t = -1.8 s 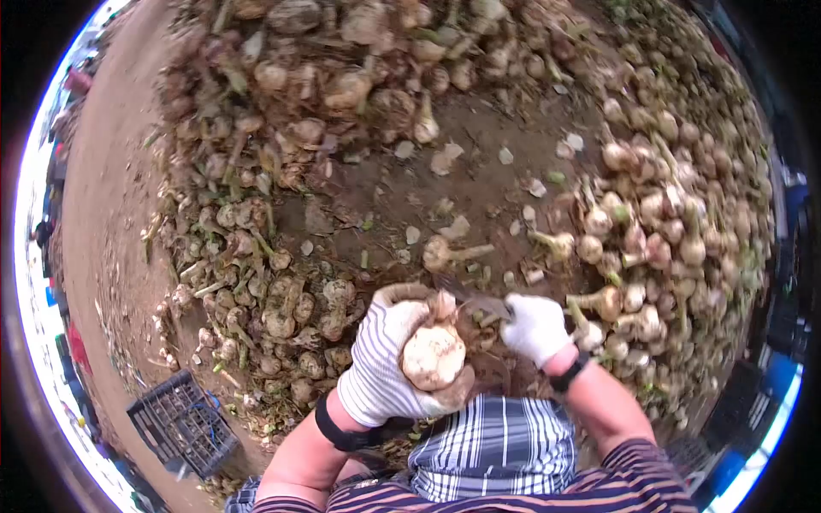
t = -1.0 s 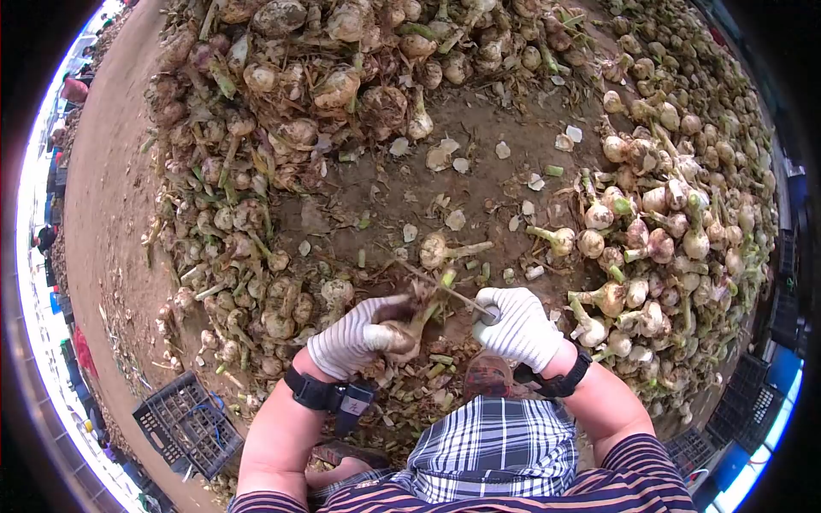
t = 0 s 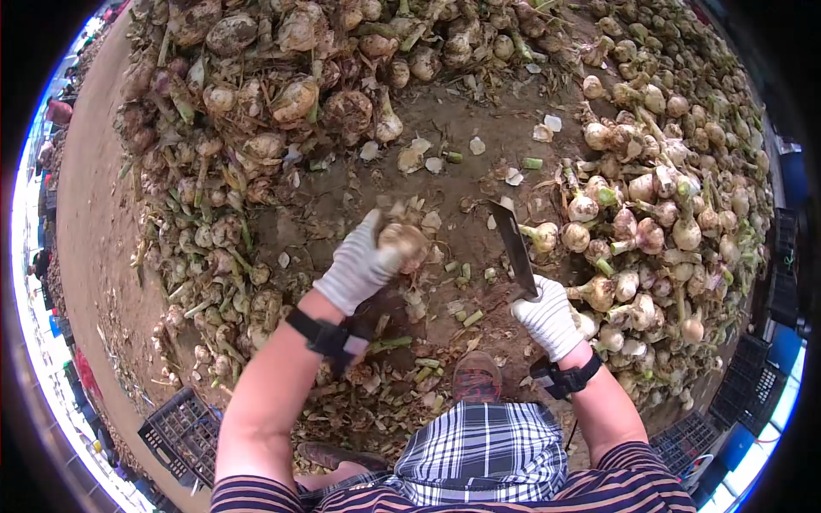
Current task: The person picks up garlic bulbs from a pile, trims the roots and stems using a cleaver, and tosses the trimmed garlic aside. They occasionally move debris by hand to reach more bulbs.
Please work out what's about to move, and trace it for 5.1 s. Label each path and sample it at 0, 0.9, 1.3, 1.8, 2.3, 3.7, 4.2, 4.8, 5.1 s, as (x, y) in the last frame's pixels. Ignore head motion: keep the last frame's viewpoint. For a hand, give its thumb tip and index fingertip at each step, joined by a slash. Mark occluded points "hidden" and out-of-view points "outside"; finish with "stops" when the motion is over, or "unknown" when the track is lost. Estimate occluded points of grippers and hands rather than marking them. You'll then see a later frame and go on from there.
steel cleaver: (514, 249) (421, 343) (458, 273) (455, 299) (478, 310) (433, 288) (431, 287) (460, 311) (469, 270)
garlic bulb with stem: (402, 246) (398, 316) (353, 287) (390, 339) (315, 296) hidden hidden hidden hidden
garlic bulb with stem: (310, 309) (310, 309) (310, 309) (310, 309) hidden (376, 355) (329, 290) (325, 305) (667, 293)
garlic bulb with green stem: hidden hidden hidden hidden (339, 356) (339, 356) (339, 356) (339, 356) (349, 329)
left hand: (364, 201)/(395, 218) (417, 336)/(408, 306) (386, 321)/(347, 256) (355, 322)/(386, 281) (332, 290)/(334, 277) (402, 349)/(395, 320) (338, 311)/(343, 267) (362, 296)/(355, 270) (378, 328)/(416, 313)
right hand: (514, 303)/(515, 303) (453, 338)/(461, 327) (479, 303)/(484, 299) (466, 327)/(466, 319) (500, 328)/(502, 320) (475, 311)/(476, 300) (455, 328)/(454, 324) (493, 328)/(494, 318) (492, 310)/(489, 303)

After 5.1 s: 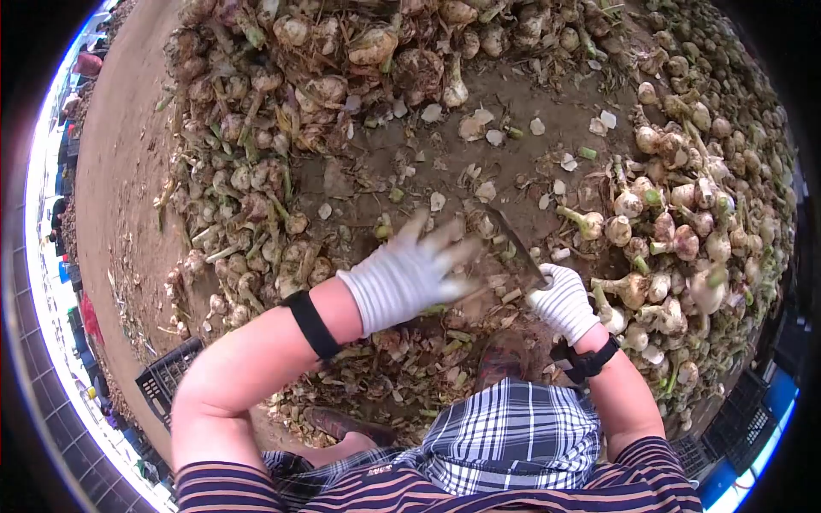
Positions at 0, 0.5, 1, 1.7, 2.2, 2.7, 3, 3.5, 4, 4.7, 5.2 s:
steel cleaver: (516, 246) (487, 273) (481, 285) (541, 230) (516, 270) (524, 252) (528, 243) (428, 294) (442, 319) (517, 229) (433, 306)
garlic bulb with green stem: (404, 282) (420, 246) (436, 277) (453, 296) (430, 276) (681, 279) (691, 297) (703, 323) stops
large garlic bulb: hidden (292, 289) (292, 289) (292, 289) (292, 289) (292, 289) (284, 282) (399, 260) (430, 287) (405, 284) (425, 269)
left hand: (426, 289)/(470, 277) (433, 261)/(440, 241) (470, 298)/(441, 249) (471, 289)/(463, 252) (450, 265)/(442, 243) (503, 320)/(521, 233) (271, 297)/(288, 254) (417, 288)/(411, 240) (402, 263)/(435, 274) (426, 323)/(412, 255) (394, 241)/(435, 251)
right hand: (533, 289)/(531, 283) (526, 291)/(529, 283) (517, 296)/(517, 285) (539, 281)/(535, 275) (524, 293)/(523, 289) (522, 285)/(522, 280) (535, 288)/(537, 272) (489, 306)/(493, 295) (482, 319)/(491, 303) (536, 267)/(541, 262) (495, 316)/(503, 305)

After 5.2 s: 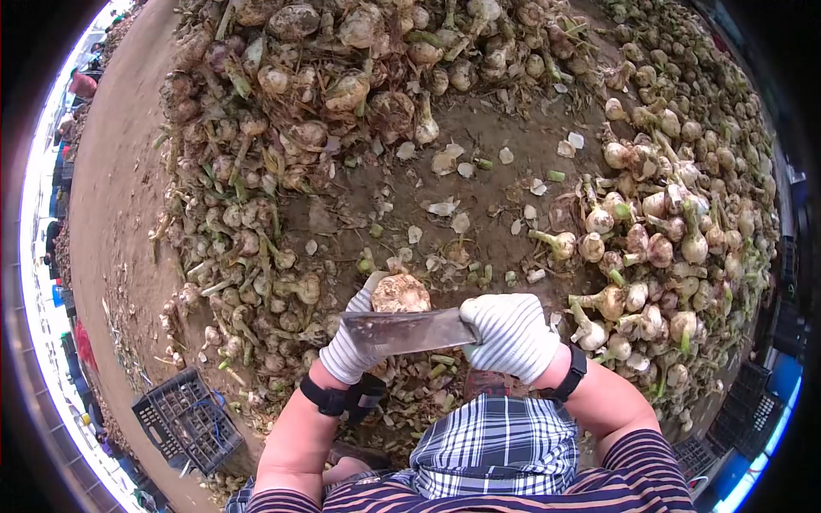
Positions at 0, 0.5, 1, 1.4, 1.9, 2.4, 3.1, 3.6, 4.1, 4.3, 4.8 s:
steel cleaver: (410, 331) (459, 285) (469, 270) (462, 282) (480, 291) (482, 266) (411, 334) (468, 261) (460, 311) (447, 267) (469, 264)
large garlic bulb: (400, 298) (412, 363) (374, 278) (408, 332) (382, 325) hidden hidden hidden hidden hidden hidden
garlic bulb with stem: (307, 289) (307, 289) (307, 289) (307, 289) (307, 289) (311, 289) (407, 298) (361, 267) (346, 296) (544, 300) hidden
left hand: (372, 273)/(409, 281) (431, 368)/(427, 332) (398, 311)/(381, 254) (382, 327)/(422, 290) (416, 311)/(410, 272) (326, 306)/(308, 264) (384, 281)/(417, 280) (376, 289)/(370, 253) (371, 302)/(346, 270) (518, 362)/(510, 226) (322, 295)/(291, 273)
right hand: (468, 337)/(475, 326) (480, 323)/(485, 314) (480, 317)/(481, 312) (481, 314)/(482, 306) (517, 323)/(515, 316) (502, 307)/(500, 302) (458, 328)/(461, 315) (480, 306)/(474, 306) (493, 341)/(495, 334) (473, 324)/(469, 321) (487, 312)/(485, 304)

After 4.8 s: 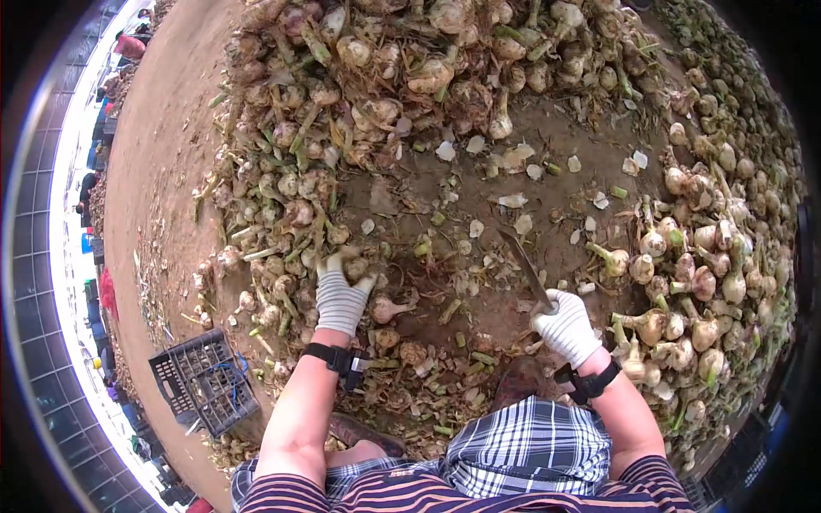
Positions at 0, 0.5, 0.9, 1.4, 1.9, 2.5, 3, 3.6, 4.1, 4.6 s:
steel cleaver: (526, 267) (478, 304) (442, 325) (551, 248) (522, 277) (709, 275) (582, 234) (554, 241) (560, 253) (563, 258)
pinkish garlic bulb: (353, 267) (423, 273) (453, 293) (438, 271) (415, 277) (609, 297) stops
left hand: (373, 277)/(344, 249) (442, 286)/(427, 249) (433, 265)/(466, 278) (460, 284)/(434, 240) (439, 264)/(436, 233) (587, 353)/(595, 331) (452, 265)/(445, 220) (344, 233)/(322, 192) (377, 237)/(348, 212) (340, 218)/(324, 204)
right hand: (536, 317)/(535, 309) (524, 318)/(529, 312) (503, 339)/(505, 328) (555, 298)/(554, 292) (541, 324)/(544, 319) (654, 304)/(653, 302) (552, 290)/(554, 285) (534, 294)/(537, 287) (546, 300)/(545, 295) (551, 304)/(549, 299)

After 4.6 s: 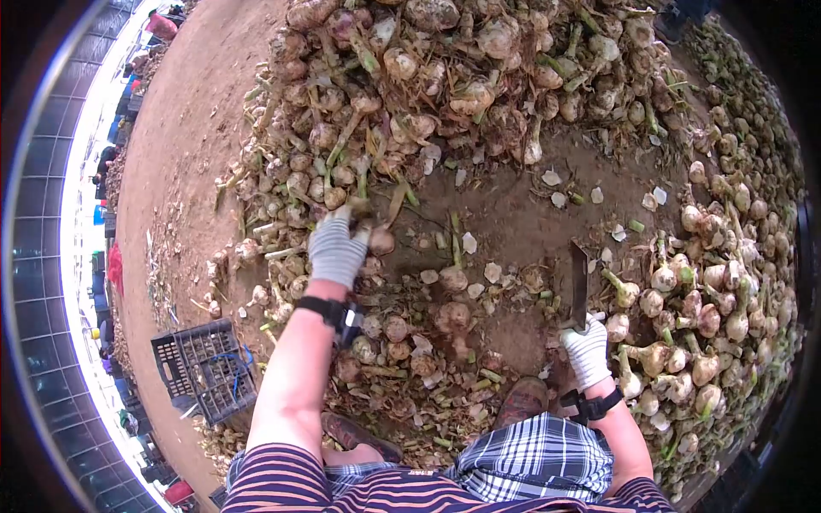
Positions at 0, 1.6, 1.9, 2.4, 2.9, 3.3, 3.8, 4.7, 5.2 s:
steel cleaver: (579, 286) (551, 277) (556, 275) (552, 278) (552, 278) (555, 277) (556, 276) (561, 275) (553, 278)
small garlic bulb: hidden hidden hidden hidden hidden (362, 290) (157, 368) hidden hidden
small white garlic bulb: hidden (257, 296) (257, 296) (257, 296) (257, 296) (257, 296) (257, 296) (262, 294) (232, 269)
small garlic bulb: hidden hidden hidden hidden hidden hidden hidden (271, 290) (175, 339)
left hand: (369, 226)/(354, 210) (206, 250)/(191, 238) (154, 325)/(131, 327) (365, 290)/(341, 273) (294, 231)/(286, 236) (365, 309)/(352, 285) (183, 318)/(164, 317) (270, 302)/(264, 291) (203, 342)/(180, 337)
right hand: (563, 329)/(561, 325) (538, 324)/(541, 318) (542, 323)/(547, 315) (537, 326)/(540, 319) (538, 325)/(541, 317) (540, 323)/(544, 317) (543, 322)/(545, 318) (547, 322)/(551, 315) (539, 320)/(543, 315)

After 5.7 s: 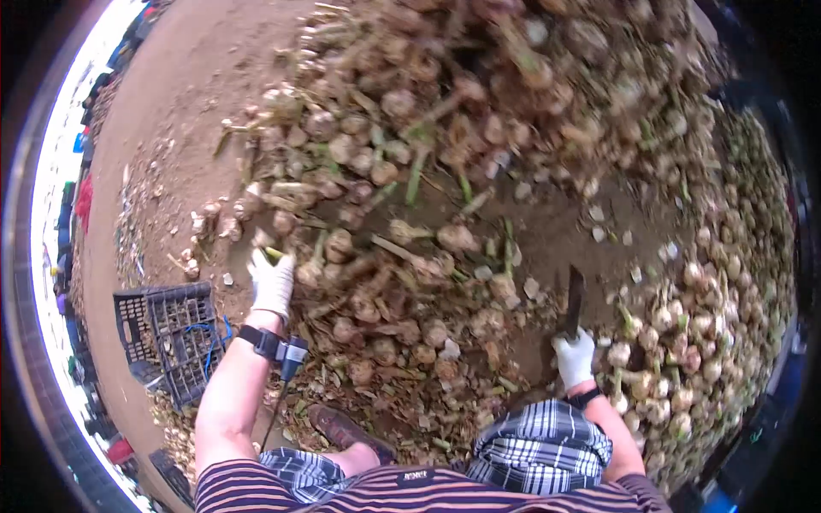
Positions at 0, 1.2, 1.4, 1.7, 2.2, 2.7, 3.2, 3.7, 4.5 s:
steel cleaver: (573, 303) (627, 282) (610, 304) (554, 339) (573, 329) (578, 321) (578, 336) (587, 318) (564, 335)
garlic bulb with long stem: hidden (628, 66) (582, 254) (551, 308) (584, 351) (554, 344) (531, 319) hidden hidden
pinkish garlic bulb: hidden (477, 241) (477, 241) (477, 241) (477, 241) (477, 241) (477, 241) (511, 269) (570, 321)
left hand: (292, 257)/(269, 238) (637, 112)/(636, 86) (601, 277)/(592, 217) (549, 293)/(562, 294) (596, 373)/(601, 320) (559, 338)/(555, 304) (554, 314)/(551, 294) (443, 234)/(468, 228) (572, 341)/(565, 311)
right hand: (556, 338)/(558, 336) (605, 321)/(609, 321) (607, 330)/(611, 328) (585, 359)/(592, 356) (590, 352)/(593, 350) (577, 358)/(575, 358) (579, 361)/(579, 355) (581, 357)/(580, 351) (585, 367)/(591, 361)

